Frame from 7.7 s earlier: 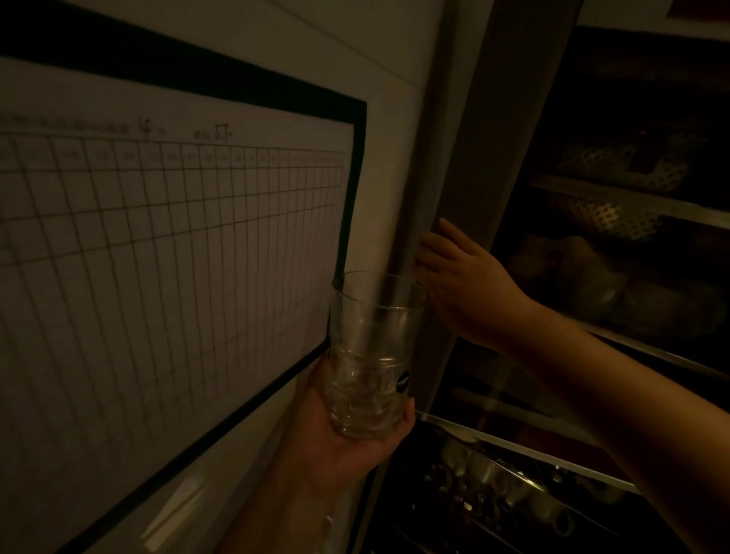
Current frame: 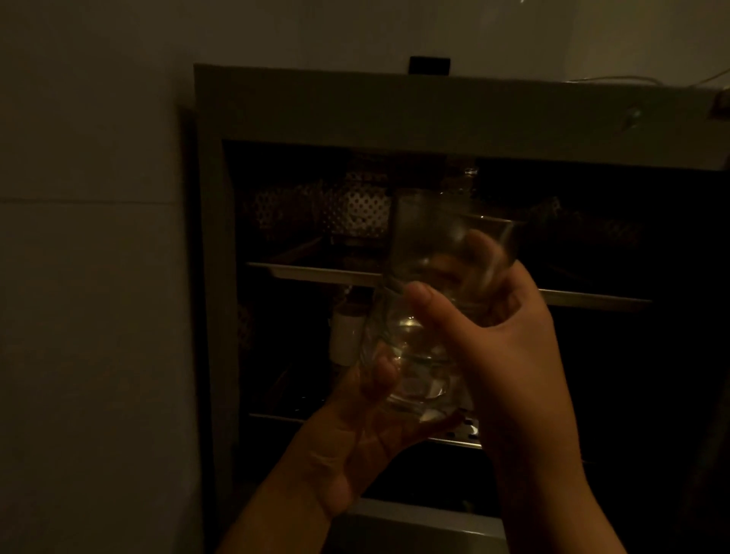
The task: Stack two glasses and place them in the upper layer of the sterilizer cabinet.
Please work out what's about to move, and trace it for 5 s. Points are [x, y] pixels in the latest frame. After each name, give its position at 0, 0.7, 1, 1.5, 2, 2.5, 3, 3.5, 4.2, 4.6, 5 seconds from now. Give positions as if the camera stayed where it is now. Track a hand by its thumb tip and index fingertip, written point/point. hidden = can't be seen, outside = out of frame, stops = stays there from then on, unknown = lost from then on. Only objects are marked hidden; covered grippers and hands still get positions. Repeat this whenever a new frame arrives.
tall clear glass: hidden [617, 215] [594, 234] [564, 229] [563, 249] [579, 245] [570, 230] [567, 222] [557, 223] [549, 239] [549, 239]
short clear glass tumbler: hidden [419, 305] [405, 278] [397, 233] [400, 227] [418, 228] [421, 228] [420, 226] [409, 231] [401, 240] [401, 240]

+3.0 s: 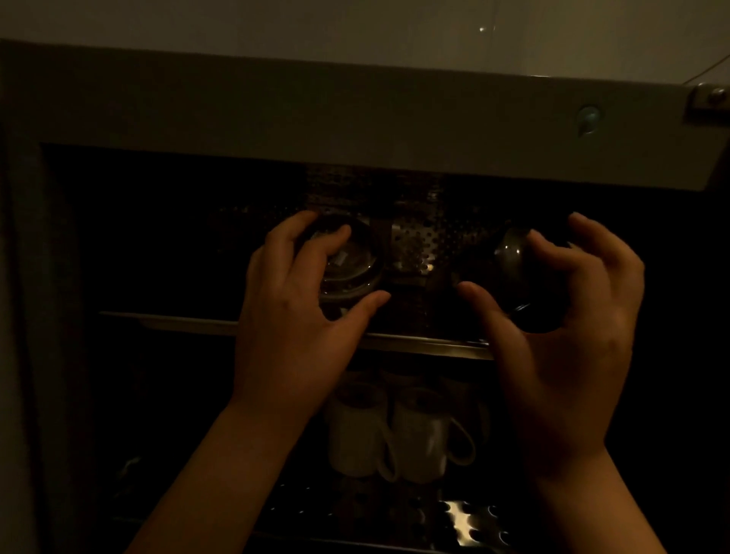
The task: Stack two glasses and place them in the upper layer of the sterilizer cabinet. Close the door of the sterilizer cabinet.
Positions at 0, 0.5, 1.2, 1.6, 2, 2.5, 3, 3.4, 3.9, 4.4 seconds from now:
tall clear glass: [519, 272] [515, 258] [506, 257] [495, 280] [495, 280] [495, 280] [495, 280] [495, 280] [495, 280] hidden
short clear glass tumbler: [342, 260] [342, 258] [334, 263] [326, 273] [326, 273] [326, 273] [326, 273] [326, 273] hidden hidden
left hand: [383, 291]/[346, 228] [382, 282]/[350, 241] [366, 269]/[331, 246] [363, 286]/[332, 238] [377, 378]/[350, 312] [368, 385]/[342, 303] [459, 494]/[391, 359] unknown
right hand: [475, 286]/[531, 246] [479, 263]/[540, 238] [480, 273]/[509, 234] [475, 296]/[507, 243] [465, 362]/[487, 311] [460, 377]/[482, 320] [524, 505]/[587, 382] unknown

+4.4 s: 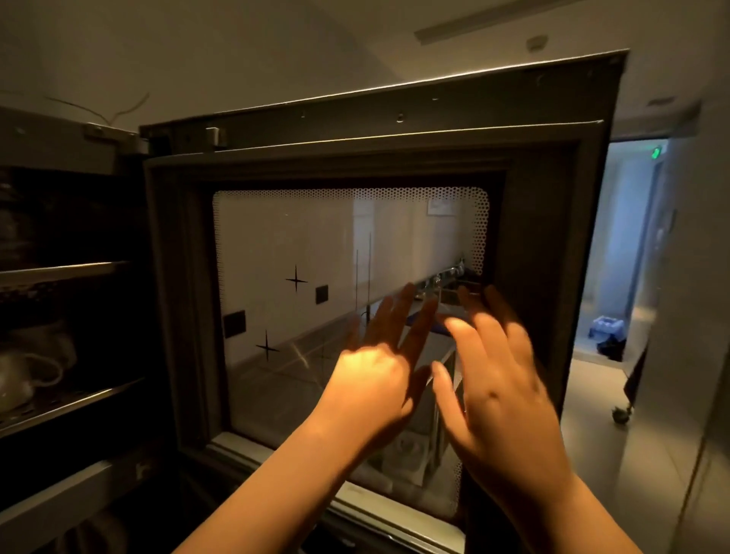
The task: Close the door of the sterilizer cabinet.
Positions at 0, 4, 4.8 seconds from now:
sterilizer glass door with red control panel: [371, 326] outside outside

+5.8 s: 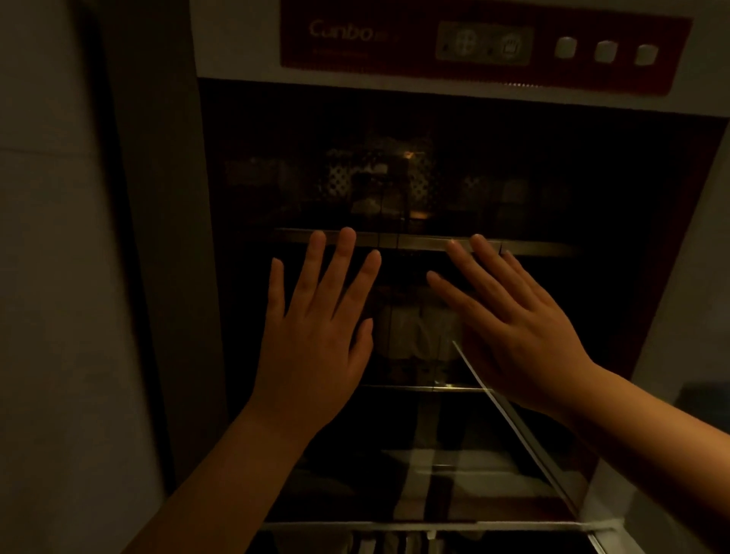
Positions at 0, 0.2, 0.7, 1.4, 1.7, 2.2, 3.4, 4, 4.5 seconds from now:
sterilizer glass door with red control panel: [416, 280] [428, 345] stops
sterilizer glass door with recessed silver handle: [614, 543] [614, 543] [614, 543] [614, 543] [614, 543] outside outside outside outside
left hand: [368, 315]/[369, 248] [371, 318]/[366, 250] [398, 410]/[387, 337] outside outside outside outside outside outside
right hand: [456, 320]/[433, 265] [456, 322]/[436, 269] [511, 431]/[479, 367] outside outside outside outside outside outside

